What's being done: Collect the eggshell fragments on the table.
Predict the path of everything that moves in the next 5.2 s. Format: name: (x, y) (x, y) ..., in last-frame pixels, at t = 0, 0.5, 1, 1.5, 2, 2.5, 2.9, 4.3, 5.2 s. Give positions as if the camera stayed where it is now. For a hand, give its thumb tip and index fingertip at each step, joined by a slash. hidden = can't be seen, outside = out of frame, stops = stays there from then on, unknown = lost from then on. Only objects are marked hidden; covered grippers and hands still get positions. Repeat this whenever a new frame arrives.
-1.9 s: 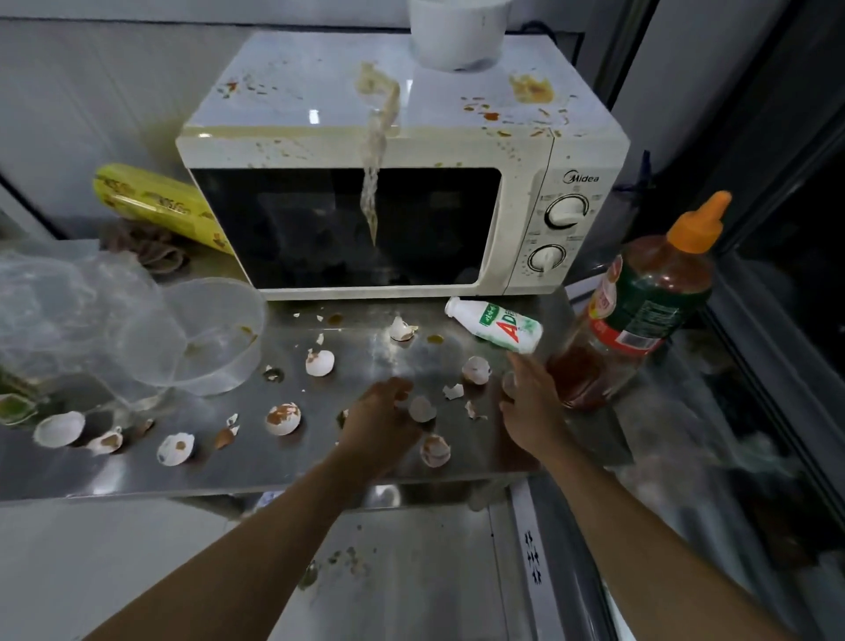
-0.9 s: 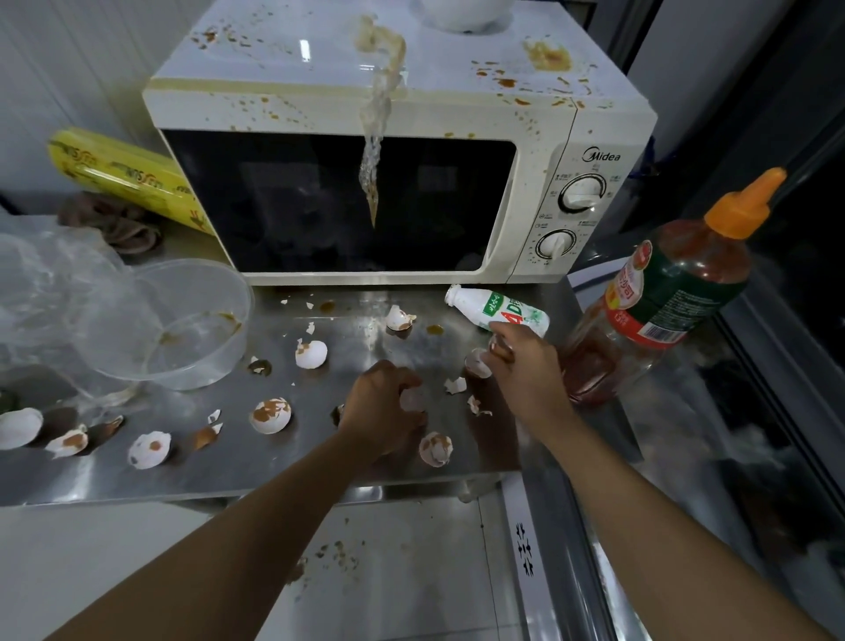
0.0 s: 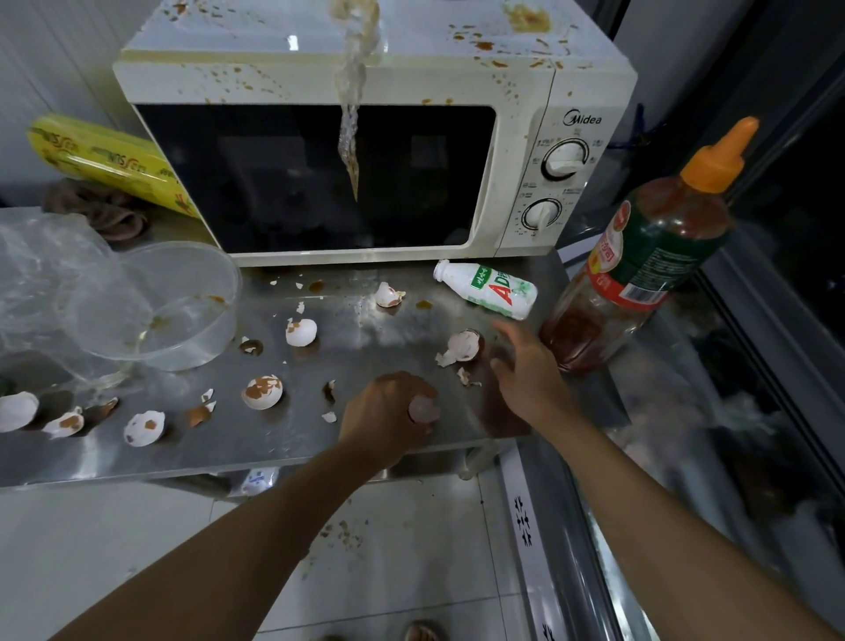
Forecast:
brown eggshell half stack: (424, 408) (398, 391) (389, 387) (388, 384) (398, 372) (400, 375) (398, 375) (297, 320) (272, 358)
brown eggshell half: (463, 346) (463, 346) (463, 346) (463, 346) (463, 346) (463, 346) (463, 346) (362, 342) (354, 359)
left hand: (431, 423)/(433, 391) (408, 403)/(404, 375) (395, 400)/(394, 368) (396, 397)/(393, 366) (406, 384)/(402, 353) (407, 388)/(405, 359) (406, 389)/(404, 357) (306, 329)/(297, 307) (284, 368)/(277, 344)
right hand: (495, 357)/(494, 320) (465, 380)/(461, 363) (462, 356)/(457, 359) (456, 359)/(450, 365) (493, 322)/(480, 313) (463, 364)/(463, 363) (480, 354)/(473, 360) (358, 355)/(357, 323) (346, 376)/(346, 342)

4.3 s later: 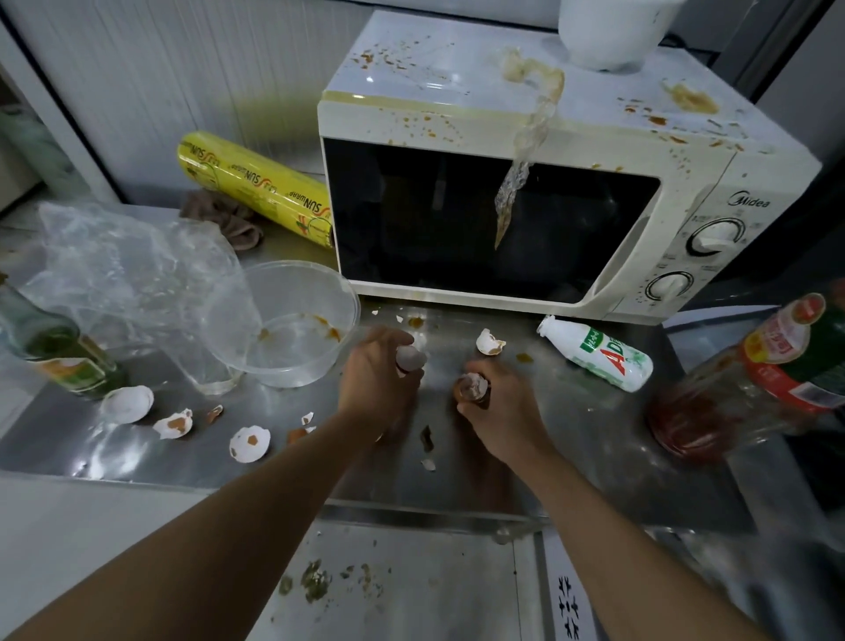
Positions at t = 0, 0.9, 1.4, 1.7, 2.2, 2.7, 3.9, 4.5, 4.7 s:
brown eggshell half stack: (409, 355) (383, 391) (372, 422) (400, 417) (402, 413) (400, 412) (348, 415) (343, 407) (345, 408)
brown eggshell half: (470, 389) (463, 406) (456, 409) (441, 399) hidden hidden hidden hidden hidden
left hand: (417, 366)/(410, 342) (394, 404)/(389, 377) (384, 434)/(379, 398) (409, 431)/(396, 388) (410, 436)/(390, 393) (407, 434)/(396, 390) (359, 438)/(347, 396) (353, 427)/(345, 385) (356, 429)/(346, 387)
right hand: (462, 401)/(463, 367) (448, 422)/(452, 385) (442, 425)/(445, 389) (426, 420)/(434, 377) (422, 408)/(419, 383) (430, 398)/(429, 379) (420, 341)/(414, 314) (382, 380)/(386, 344) (404, 373)/(399, 370)

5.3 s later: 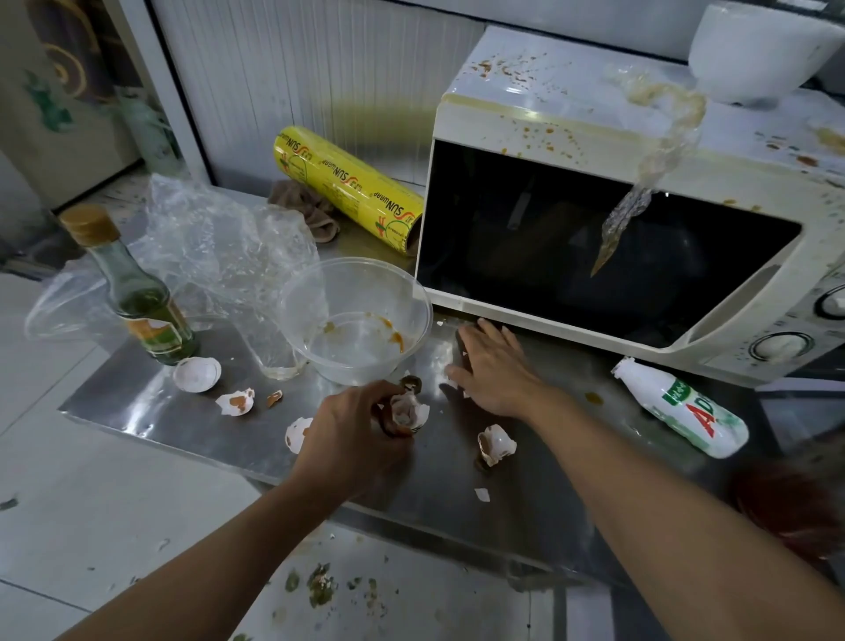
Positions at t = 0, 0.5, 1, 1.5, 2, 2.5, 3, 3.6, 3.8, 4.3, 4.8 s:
brown eggshell half stack: (404, 414) (402, 408) (389, 421) (376, 469) (369, 506) (350, 520) (326, 538) (354, 556) (362, 557) stops
dark eggshell bits: (411, 383) (411, 383) (411, 383) (411, 382) (443, 445) (443, 445) (443, 445) (443, 445) (443, 445) (443, 445) (433, 456)
left hand: (414, 437)/(407, 391) (412, 431)/(405, 387) (397, 442)/(395, 399) (389, 489)/(379, 443) (390, 533)/(373, 482) (370, 555)/(358, 496) (343, 572)/(332, 510) (371, 589)/(358, 526) (378, 593)/(367, 527) (376, 588)/(363, 523) (375, 582)/(365, 524)
right hand: (447, 361)/(460, 323) (451, 351)/(446, 330) (436, 401)/(431, 370) (427, 402)/(406, 361) (493, 409)/(471, 394) (462, 448)/(444, 432) (431, 483)/(420, 465) (489, 546)/(479, 498) (490, 550)/(480, 477) (466, 516)/(453, 454) (435, 494)/(427, 437)

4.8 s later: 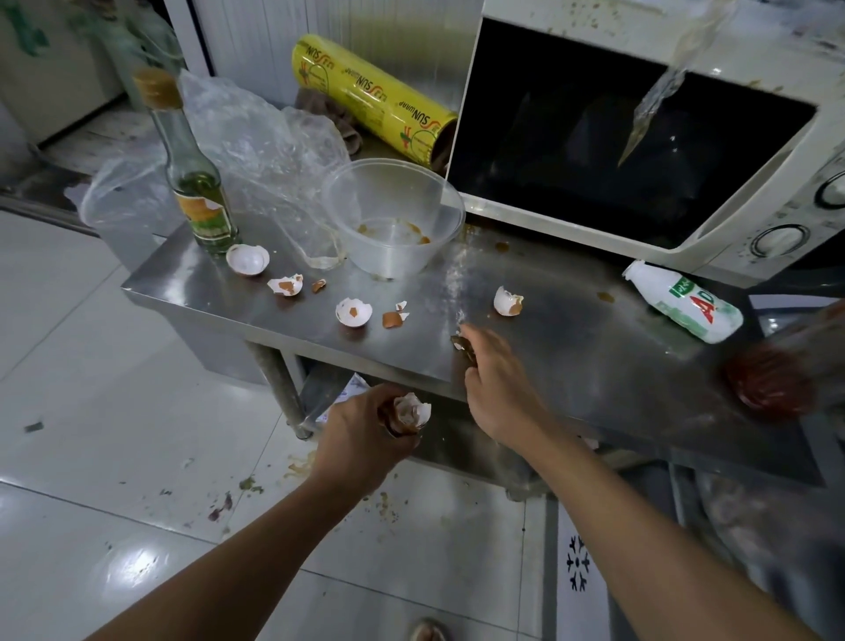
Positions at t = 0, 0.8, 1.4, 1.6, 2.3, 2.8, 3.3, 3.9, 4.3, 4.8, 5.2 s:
brown eggshell half stack: (407, 414) (419, 414) (424, 402) (421, 400) (412, 400) (401, 398) (380, 396) (372, 394) (379, 388) (365, 384) (367, 386)
small brown eggshell fragment: (392, 320) (392, 320) (392, 320) (392, 320) (392, 320) (392, 320) (392, 320) (388, 342) (382, 351) hidden hidden
dark eggshell bits: (462, 344) (455, 348) (437, 370) (428, 375) (418, 378) hidden hidden hidden hidden hidden hidden
left hand: (419, 434)/(407, 392) (434, 431)/(419, 397) (436, 418)/(422, 389) (435, 417)/(419, 388) (426, 414)/(413, 390) (416, 416)/(401, 384) (400, 412)/(383, 379) (388, 410)/(370, 379) (397, 403)/(377, 375) (386, 404)/(365, 371) (388, 403)/(366, 373)
right hand: (471, 363)/(462, 317) (495, 350)/(472, 321) (460, 369)/(425, 359) (446, 372)/(420, 363) (451, 368)/(410, 363) (441, 366)/(404, 358) (452, 373)/(424, 361) (421, 353)/(387, 334) (423, 372)/(383, 342) (412, 368)/(377, 319) (441, 373)/(409, 332)

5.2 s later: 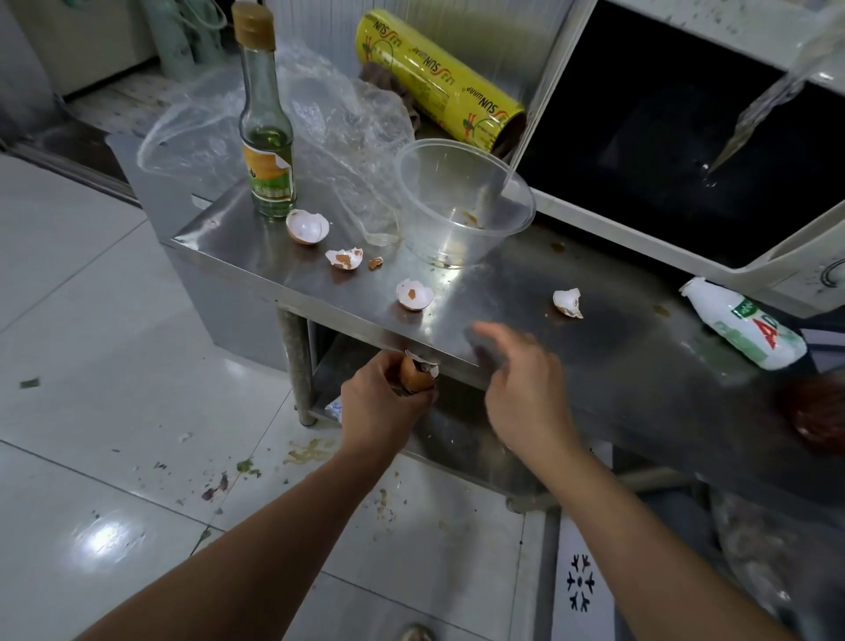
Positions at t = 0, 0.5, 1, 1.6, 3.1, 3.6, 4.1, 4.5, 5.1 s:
brown eggshell half stack: (417, 373) (421, 374) (419, 375) (397, 369) (251, 271) (244, 260) (240, 252) (240, 249) (260, 255)
cracked brown and white eggshell piece: (345, 259) (345, 259) (345, 259) (345, 259) hidden (349, 257) (335, 251) (301, 212) hidden
left hand: (438, 393)/(417, 359) (437, 394)/(421, 362) (435, 392)/(421, 367) (421, 388)/(401, 354) (284, 289)/(258, 254) (277, 281)/(249, 241) (272, 270)/(244, 231) (273, 266)/(245, 229) (290, 270)/(265, 235)
right hand: (505, 366)/(473, 320) (464, 387)/(452, 329) (464, 396)/(457, 320) (450, 350)/(440, 297) (312, 236)/(319, 195) (337, 266)/(348, 246) (345, 256)/(345, 255) (308, 227)/(312, 222) (374, 256)/(376, 252)

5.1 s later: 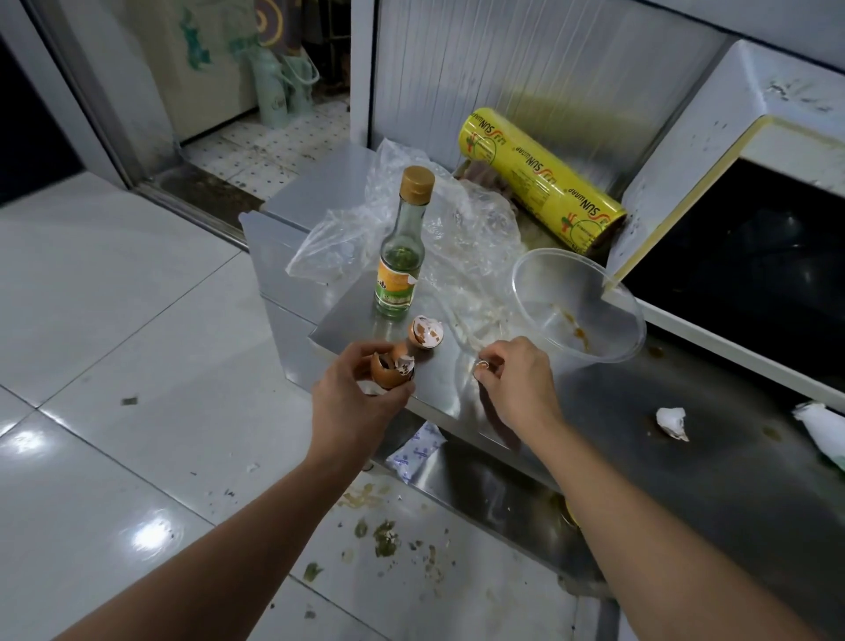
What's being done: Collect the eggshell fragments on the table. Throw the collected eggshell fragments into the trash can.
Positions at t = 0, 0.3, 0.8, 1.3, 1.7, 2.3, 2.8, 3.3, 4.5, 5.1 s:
brown eggshell half stack: (391, 369) (388, 368) (382, 364) (407, 370) (508, 390) (522, 394) (426, 372) (355, 362) (452, 348) (607, 508)
jagged eggshell piece: (672, 423) (672, 423) (672, 423) (672, 423) (670, 420) (658, 425) (519, 377) (428, 329) hidden hidden
large white-lined eggshell half: (425, 332) (425, 332) (425, 332) (425, 332) (425, 332) (425, 332) (425, 332) (425, 332) (526, 336) (776, 596)
tiny brown eggshell chip: (482, 365) (477, 362) (464, 336) hidden hidden hidden hidden hidden hidden hidden
left hand: (415, 384)/(397, 351) (412, 384)/(393, 350) (408, 379)/(387, 346) (430, 387)/(413, 351) (528, 414)/(515, 373) (542, 414)/(531, 377) (451, 392)/(433, 350) (383, 375)/(361, 344) (479, 370)/(461, 329) (625, 579)/(651, 496)
right hand: (480, 362)/(481, 356) (479, 360)/(480, 359) (464, 337)/(461, 329) (503, 377)/(501, 360) (665, 432)/(683, 402) (652, 437)/(667, 410) (506, 391)/(522, 358) (410, 347)/(425, 316) (514, 355)/(526, 325) (720, 621)/(779, 560)

